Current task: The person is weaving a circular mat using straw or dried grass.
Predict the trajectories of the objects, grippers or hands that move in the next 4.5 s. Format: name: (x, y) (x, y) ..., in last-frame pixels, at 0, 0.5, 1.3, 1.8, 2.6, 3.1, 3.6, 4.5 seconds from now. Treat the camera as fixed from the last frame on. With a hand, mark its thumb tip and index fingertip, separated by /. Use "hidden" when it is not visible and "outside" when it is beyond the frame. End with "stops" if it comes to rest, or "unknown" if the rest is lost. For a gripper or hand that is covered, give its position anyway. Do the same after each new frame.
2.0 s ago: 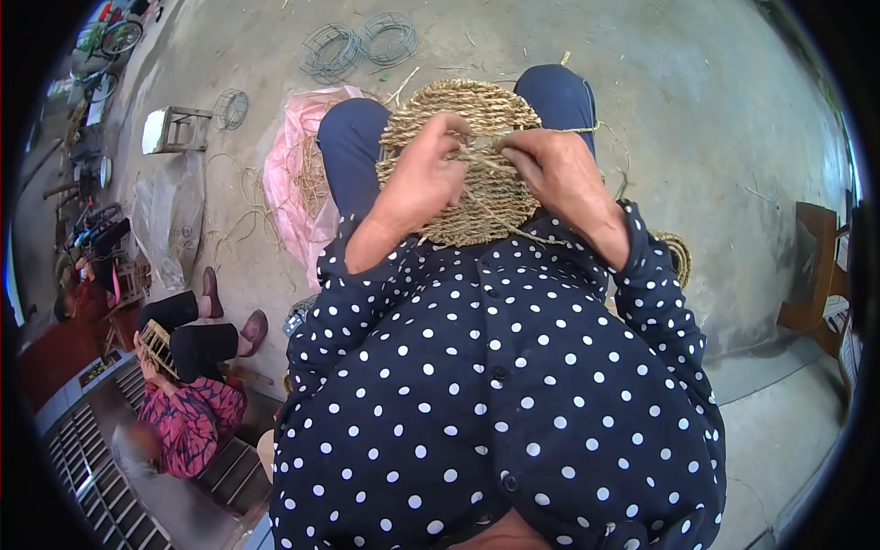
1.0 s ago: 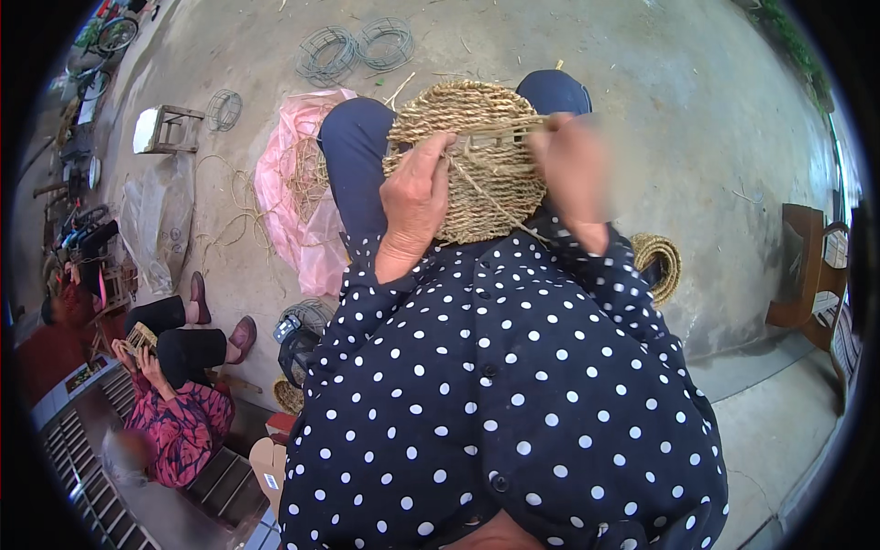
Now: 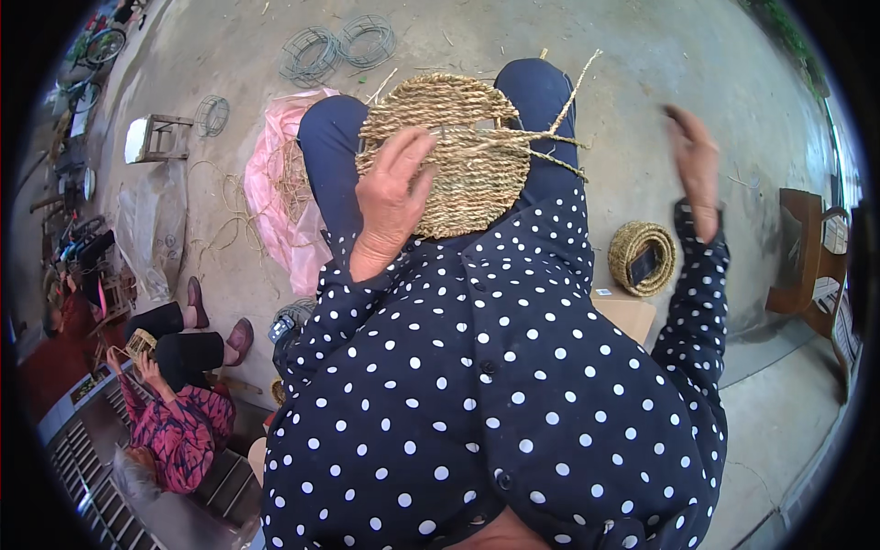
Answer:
long twisted straw cord: (568, 104) (330, 166) (530, 129) (452, 90) (527, 141) (522, 123) (519, 142) (517, 130)
left hand: (431, 168)/(431, 141) (268, 160)/(272, 155) (380, 142)/(375, 128) (481, 163)/(488, 139) (495, 161)/(508, 133) (502, 160)/(508, 138) (501, 166)/(513, 134) (483, 157)/(497, 124)
right hand: (668, 127)/(666, 111) (504, 135)/(511, 129) (590, 138)/(593, 127) (501, 137)/(510, 130) (530, 144)/(525, 141) (535, 132)/(535, 122) (529, 131)/(523, 119) (532, 127)/(510, 112)

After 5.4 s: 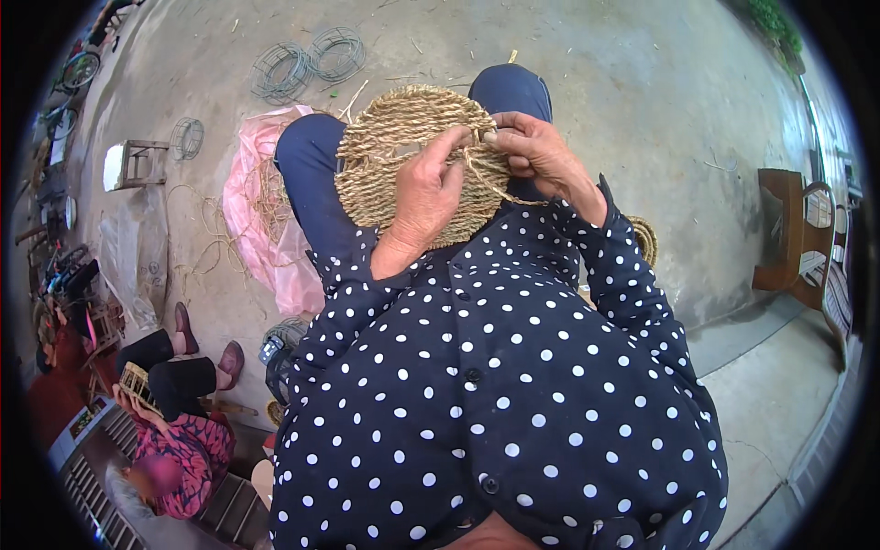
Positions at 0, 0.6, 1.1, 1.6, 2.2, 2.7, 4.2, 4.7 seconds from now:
long twisted straw cord: (476, 148) (483, 148) (546, 141) (583, 148) (569, 144) (597, 159) (547, 119) (549, 121)
second twisted straw cord: (523, 201) (523, 201) (523, 201) (523, 201) (523, 201) (523, 201) (604, 176) (605, 173)
left hand: (454, 164)/(461, 127) (448, 162)/(451, 127) (435, 152)/(434, 119) (443, 158)/(439, 123) (446, 157)/(443, 126) (458, 162)/(472, 132) (478, 156)/(489, 144) (480, 140)/(492, 129)
right hand: (489, 139)/(486, 126) (520, 131)/(522, 113) (692, 178)/(693, 165) (710, 182)/(710, 187) (676, 162)/(673, 165) (724, 191)/(729, 190) (505, 136)/(493, 117) (510, 151)/(491, 120)

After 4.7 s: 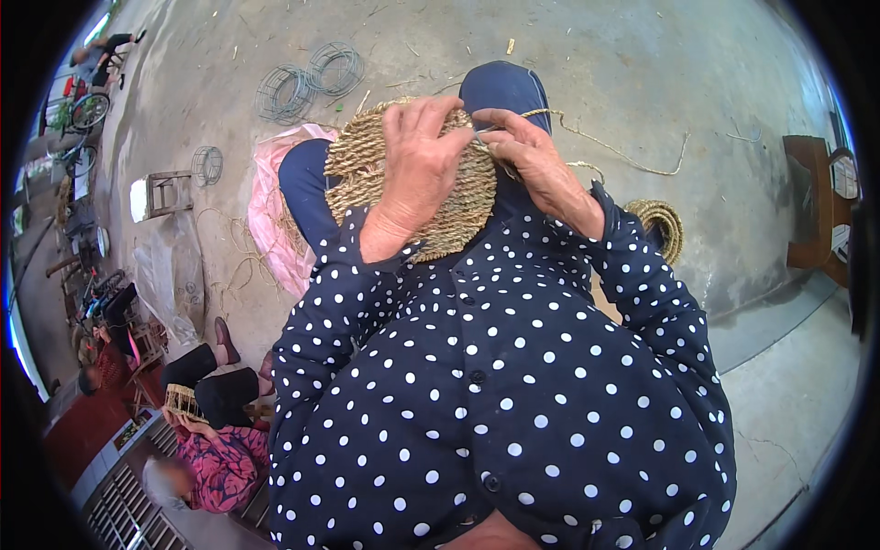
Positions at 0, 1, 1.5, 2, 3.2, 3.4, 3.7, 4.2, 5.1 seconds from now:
long twisted straw cord: (529, 114) (451, 139) (348, 197) (428, 155) (446, 144) (348, 188) (337, 186) (427, 151) (394, 177)
second twisted straw cord: (584, 165) (520, 182) (317, 229) (300, 226) stops
left hand: (459, 146)/(469, 133) (358, 154)/(361, 143) (260, 239)/(245, 225) (378, 189)/(377, 187) (415, 179)/(411, 183) (256, 253)/(253, 251) (222, 322)/(217, 321) (392, 182)/(390, 173) (374, 206)/(378, 191)
right hand: (493, 152)/(473, 122) (543, 133)/(533, 117) (495, 151)/(495, 134) (488, 147)/(492, 135) (483, 145)/(487, 130) (485, 145)/(491, 130) (481, 146)/(485, 131) (483, 139)/(488, 130) (477, 141)/(486, 141)

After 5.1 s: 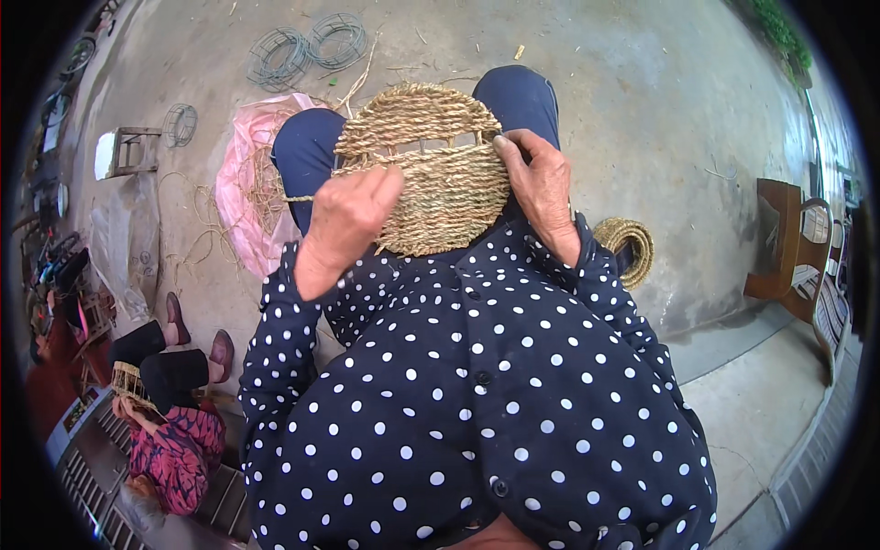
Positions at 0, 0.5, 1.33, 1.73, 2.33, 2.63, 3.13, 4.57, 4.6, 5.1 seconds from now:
long twisted straw cord: (413, 164) (289, 246) (534, 241) (481, 277) (460, 291) (464, 283) (461, 270) (459, 279) stops
left hand: (385, 191)/(394, 175) (192, 269)/(187, 264) (458, 260)/(453, 239) (433, 216)/(429, 193) (435, 156)/(437, 139) (434, 158)/(439, 142) (436, 161)/(437, 150) (427, 151)/(430, 138) (428, 152)/(431, 139) (435, 146)/(438, 139)
right hand: (498, 142)/(505, 143) (400, 229)/(399, 214) (695, 85)/(674, 62) (680, 157)/(677, 151) (494, 155)/(485, 137) (477, 148)/(477, 140) (473, 149)/(474, 143) (470, 145)/(451, 146) (470, 146)/(450, 146) (468, 153)/(446, 153)

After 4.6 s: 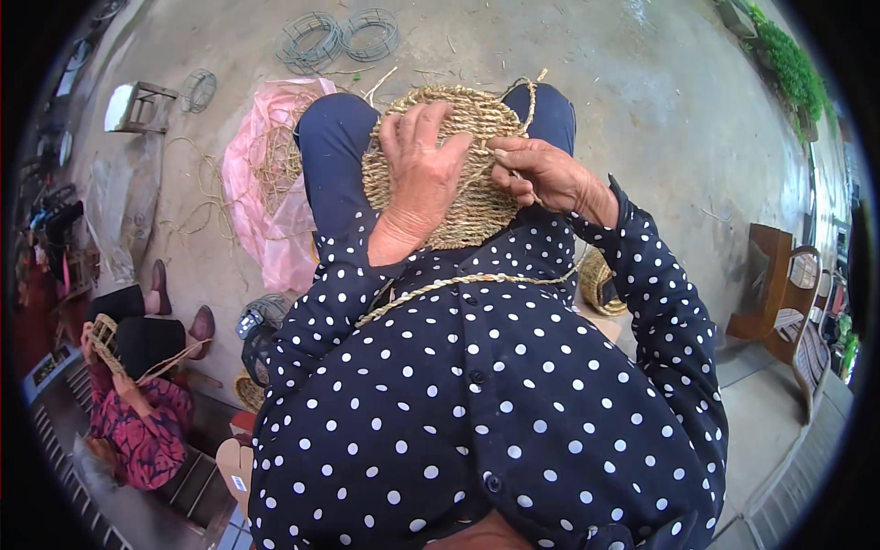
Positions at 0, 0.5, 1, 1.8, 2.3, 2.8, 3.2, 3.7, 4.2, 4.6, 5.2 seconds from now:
long twisted straw cord: (467, 278) (472, 280) (353, 160) (368, 175) (315, 203) (297, 188) (238, 300) (469, 203) (425, 259) (441, 258) (487, 237)
left hand: (460, 151)/(466, 139) (468, 147)/(472, 141) (187, 219)/(176, 218) (233, 246)/(235, 242) (156, 282)/(158, 287) (138, 263)/(141, 260) (91, 250)/(95, 239) (307, 283)/(317, 280) (282, 299)/(287, 290) (350, 182)/(347, 158) (455, 195)/(461, 150)
right hand: (499, 152)/(479, 151) (496, 159)/(474, 156) (536, 147)/(518, 151) (523, 156)/(524, 144) (507, 163)/(503, 146) (497, 173)/(491, 147) (356, 273)/(350, 267) (669, 122)/(664, 118) (551, 121)/(543, 119) (547, 146)/(546, 150) (540, 170)/(547, 170)

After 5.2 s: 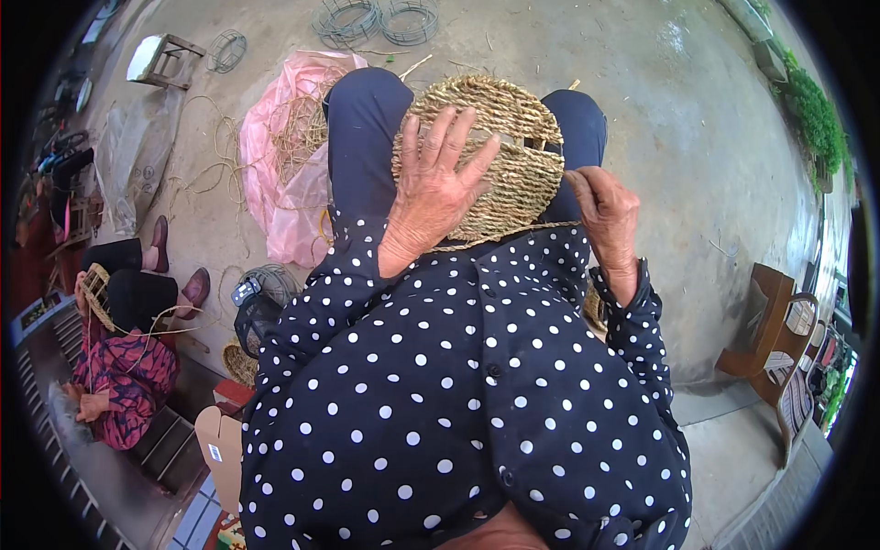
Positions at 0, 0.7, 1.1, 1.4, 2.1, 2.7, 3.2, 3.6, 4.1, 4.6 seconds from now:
long twisted straw cord: (509, 234) (541, 218) (538, 222) (530, 151) (423, 251) (423, 249) (423, 248) (412, 245) (494, 169) hidden
left hand: (483, 187)/(497, 142) (467, 168)/(442, 117) (484, 186)/(484, 142) (500, 171)/(483, 138) (421, 113)/(409, 73) (457, 109)/(462, 86) (456, 111)/(466, 91) (436, 118)/(435, 97) (454, 141)/(448, 136) (460, 142)/(457, 119)
right hand: (571, 175)/(577, 176) (571, 152)/(564, 158) (549, 146)/(554, 155) (533, 161)/(540, 158) (487, 145)/(475, 142) (496, 149)/(474, 139) (491, 132)/(473, 139) (492, 115)/(476, 130) (496, 108)/(466, 129) (504, 115)/(483, 130)

